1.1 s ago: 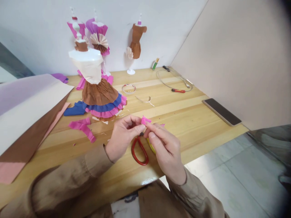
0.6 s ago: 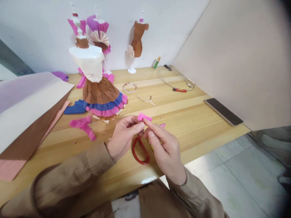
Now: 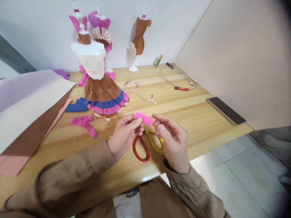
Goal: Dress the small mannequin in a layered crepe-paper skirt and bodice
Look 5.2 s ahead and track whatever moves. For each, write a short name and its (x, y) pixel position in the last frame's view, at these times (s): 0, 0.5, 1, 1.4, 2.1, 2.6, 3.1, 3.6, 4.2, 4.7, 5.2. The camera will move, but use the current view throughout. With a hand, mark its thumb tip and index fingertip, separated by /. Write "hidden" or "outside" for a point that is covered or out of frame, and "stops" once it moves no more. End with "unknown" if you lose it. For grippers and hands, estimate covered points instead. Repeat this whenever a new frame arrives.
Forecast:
small pink crepe-paper piece: (144, 119) (143, 120) (144, 121) (143, 135) (144, 129) (142, 122) (147, 128) (150, 131) (151, 128) (147, 133) (149, 128)
scissors with red and yellow handles: (145, 139) (145, 139) (145, 139) (145, 139) (145, 139) (147, 140) (168, 132) (166, 125) (163, 127) (164, 127) (160, 143)
left hand: (147, 117)/(144, 122) (148, 120)/(144, 126) (142, 112)/(145, 123) (154, 133)/(147, 135) (154, 130)/(143, 133) (148, 117)/(141, 125) (153, 123)/(145, 130) (156, 129)/(149, 134) (154, 131)/(152, 129) (152, 132)/(148, 132) (153, 126)/(150, 128)
right hand: (158, 124)/(153, 117) (147, 121)/(150, 128) (148, 122)/(151, 130) (143, 134)/(153, 140) (148, 130)/(149, 132) (150, 141)/(146, 127) (158, 134)/(158, 116) (150, 127)/(160, 109) (149, 130)/(155, 112) (150, 129)/(156, 115) (156, 152)/(148, 132)

